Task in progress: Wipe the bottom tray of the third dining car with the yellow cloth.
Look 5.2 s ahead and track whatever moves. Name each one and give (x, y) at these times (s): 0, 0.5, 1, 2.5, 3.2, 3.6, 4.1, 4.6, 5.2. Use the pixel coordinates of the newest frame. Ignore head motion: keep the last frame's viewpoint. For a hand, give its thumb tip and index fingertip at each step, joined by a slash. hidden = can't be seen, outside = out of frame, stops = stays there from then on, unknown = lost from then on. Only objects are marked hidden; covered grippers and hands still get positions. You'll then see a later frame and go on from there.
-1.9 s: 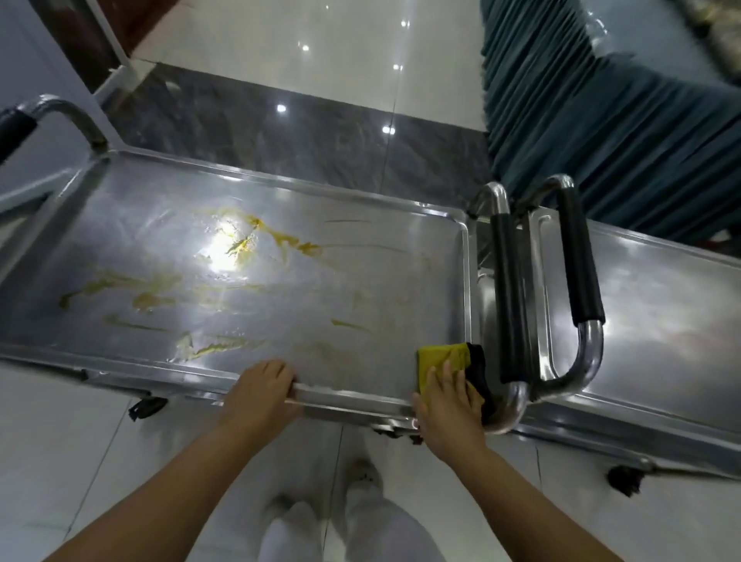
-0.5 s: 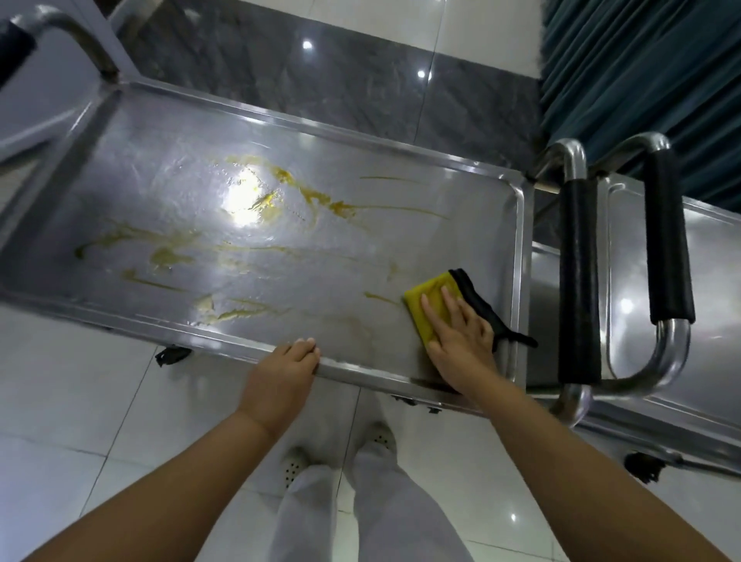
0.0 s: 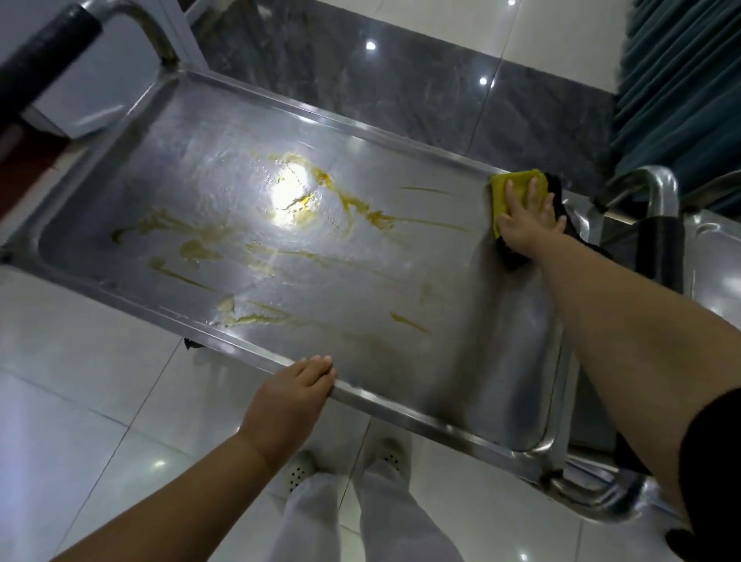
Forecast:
yellow cloth with black trim: (523, 203) (444, 345) (444, 277) (437, 193) (326, 335) (363, 211) (345, 205) (297, 244) (302, 194)
stainless steel dining cart with black handle grips: (318, 249) (298, 243) (301, 240) (303, 235) (291, 232) (291, 234) (296, 233) (302, 232) (289, 241)
left hand: (322, 397)/(332, 376) (309, 415)/(324, 386) (301, 408)/(324, 383) (222, 322)/(194, 269) (220, 334)/(190, 268) stops
right hand: (502, 217)/(508, 186) (416, 377)/(424, 325) (421, 301)/(427, 261) (417, 205)/(425, 178) (305, 369)/(299, 337) (343, 232)/(344, 204) (324, 230)/(325, 205) (283, 277)/(275, 252) (286, 219)/(281, 188)

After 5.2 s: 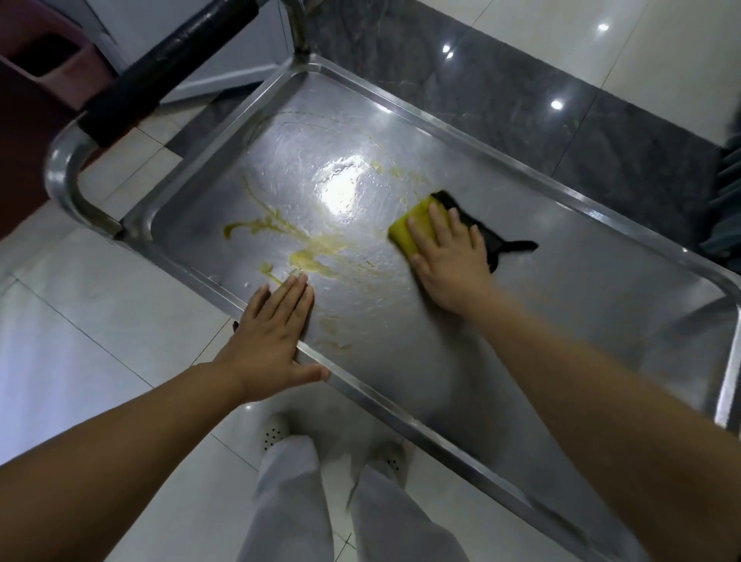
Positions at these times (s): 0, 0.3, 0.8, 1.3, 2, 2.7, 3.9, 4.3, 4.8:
yellow cloth with black trim: (435, 227) (358, 324) (424, 175) (366, 227) (399, 147) (270, 268) (249, 234) (330, 97) (253, 180)
stainless steel dining cart with black handle grips: (417, 278) (405, 274) (397, 245) (386, 246) (383, 235) (375, 235) (367, 220) (362, 208) (356, 204)
left hand: (333, 362)/(310, 287) (326, 368)/(299, 274) (230, 301)/(225, 208) (229, 301)/(227, 229) (232, 300)/(231, 228) (217, 288)/(213, 197) (202, 271)/(181, 182) (204, 269)/(184, 182) (202, 271)/(177, 177)
right hand: (413, 251)/(411, 215) (337, 364)/(330, 326) (401, 191)/(410, 164) (334, 246)/(353, 221) (377, 161)/(389, 137) (245, 305)/(239, 267) (230, 273)/(219, 238) (311, 112)/(319, 92) (235, 212)/(235, 186)

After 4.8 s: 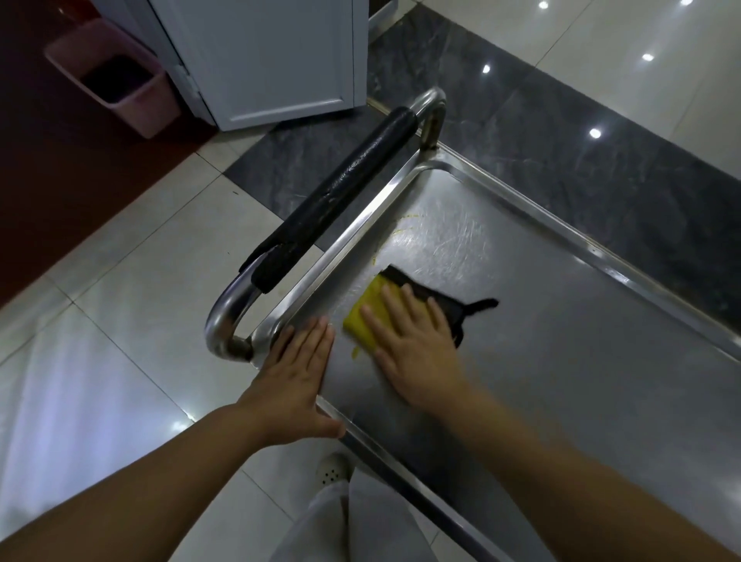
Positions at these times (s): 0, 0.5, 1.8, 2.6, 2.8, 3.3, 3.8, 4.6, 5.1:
yellow cloth with black trim: (391, 307) (450, 189) (419, 206) (422, 324) (445, 379) (292, 363) outside (309, 389) (548, 548)
stainless steel dining cart with black handle grips: (544, 388) (527, 366) (527, 360) (559, 415) (531, 417) (503, 443) (526, 463) (529, 468) (523, 462)
left hand: (350, 424)/(333, 322) (351, 421)/(332, 324) (302, 262)/(311, 192) (294, 269)/(307, 196) (288, 268)/(302, 195) (280, 266)/(296, 197) (276, 275)/(296, 209) (281, 281)/(301, 215) (281, 282)/(302, 222)
right hand: (375, 345)/(368, 308) (431, 206)/(432, 178) (399, 219)/(407, 186) (401, 341)/(418, 299) (416, 388)/(454, 346) (261, 426)/(282, 361) outside/(506, 561) (265, 425)/(299, 375) (519, 527)/(579, 520)

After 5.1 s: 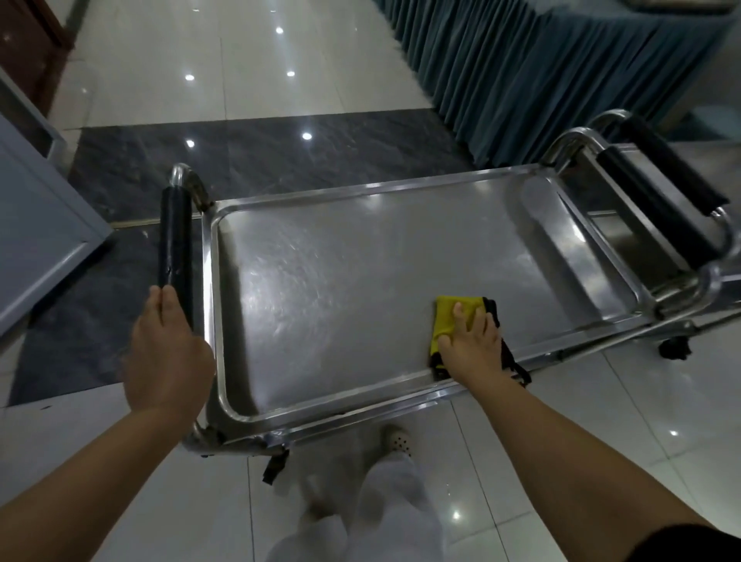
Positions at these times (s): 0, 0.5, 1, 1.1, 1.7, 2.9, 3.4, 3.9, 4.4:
yellow cloth with black trim: (463, 327) (253, 355) (437, 291) (430, 291) (264, 306) (275, 251) (394, 215) (228, 234) (361, 203)
stainless steel dining cart with black handle grips: (405, 290) (405, 284) (392, 284) (389, 284) (381, 271) (383, 253) (382, 251) (359, 248) (366, 245)
left hand: (191, 340)/(167, 293) (189, 338)/(163, 288) (188, 337)/(163, 288) (188, 335)/(162, 287) (188, 333)/(158, 281) (185, 260)/(171, 210) (189, 265)/(173, 216) (190, 268)/(171, 215) (186, 277)/(172, 221)
right hand: (446, 333)/(461, 301) (233, 388)/(232, 344) (417, 295)/(433, 269) (407, 293)/(426, 267) (249, 326)/(244, 291) (261, 269)/(256, 240) (374, 223)/(388, 200) (215, 259)/(209, 229) (342, 213)/(354, 190)

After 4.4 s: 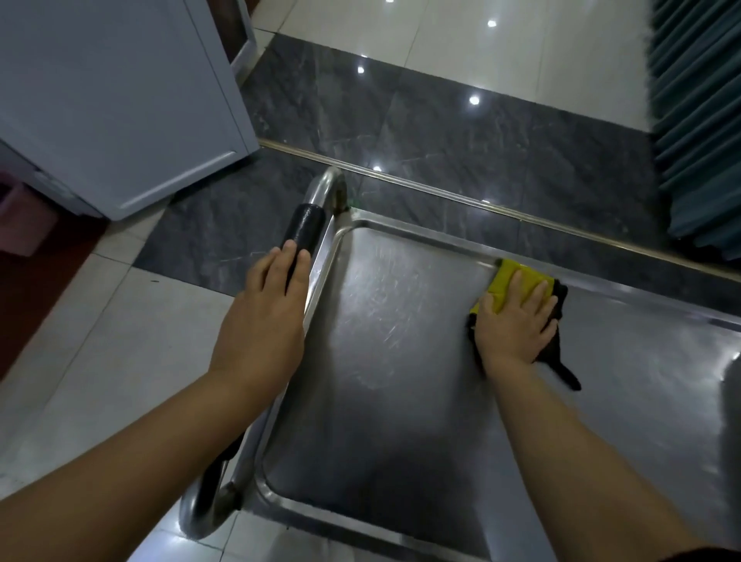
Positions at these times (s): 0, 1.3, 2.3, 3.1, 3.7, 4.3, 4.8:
yellow cloth with black trim: (519, 297) (360, 224) (717, 312) (528, 269) (558, 308) outside (554, 316)
stainless steel dining cart with black handle grips: (509, 411) (478, 363) (570, 392) (550, 408) (554, 420) stops
left hand: (280, 329)/(293, 260) (286, 327)/(290, 263) (621, 416)/(607, 367) (505, 423)/(487, 385) (542, 438)/(510, 398) (589, 461)/(559, 417) (478, 484)/(453, 435)
right hand: (488, 297)/(518, 273) (356, 223)/(363, 196) (722, 304)/(720, 310) (532, 258)/(540, 254) (535, 325)/(544, 281) outside (515, 328)/(549, 288)

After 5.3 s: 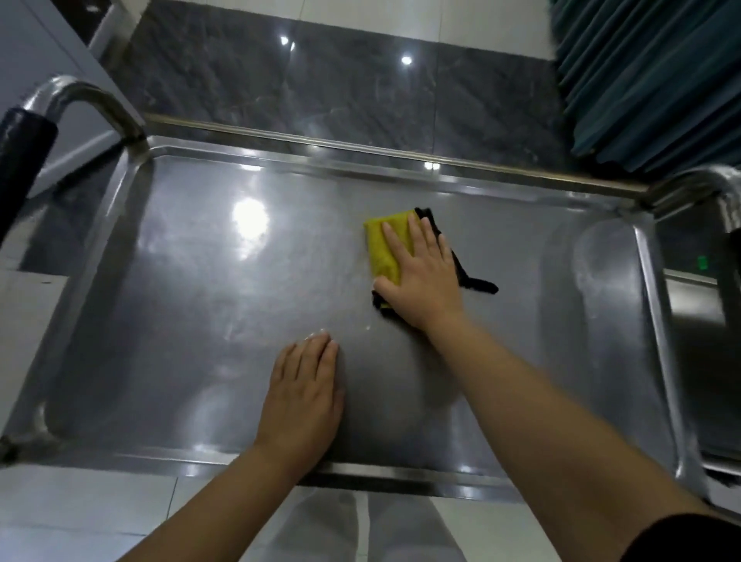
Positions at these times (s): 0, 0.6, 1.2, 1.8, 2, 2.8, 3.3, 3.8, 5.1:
yellow cloth with black trim: (399, 249) (614, 301) (277, 292) (606, 331) (644, 355) (302, 353) (630, 363) (470, 344) (585, 437)
stainless steel dining cart with black handle grips: (365, 313) (371, 318) (372, 332) (381, 331) (389, 330) (380, 338) (403, 338) (379, 345) (373, 352)
left hand: (338, 385)/(327, 349) (415, 408)/(409, 362) (259, 459)/(255, 420) (466, 476)/(450, 422) (469, 477)/(451, 425) (282, 499)/(264, 460) (470, 490)/(449, 442) (325, 541)/(311, 485) outside/(367, 533)
right hand: (378, 277)/(386, 222) (577, 299)/(622, 273) (244, 328)/(253, 266) (573, 337)/(608, 294) (604, 360)/(651, 323) (281, 401)/(277, 332) (588, 375)/(625, 327) (426, 352)/(472, 308) (535, 442)/(589, 395)

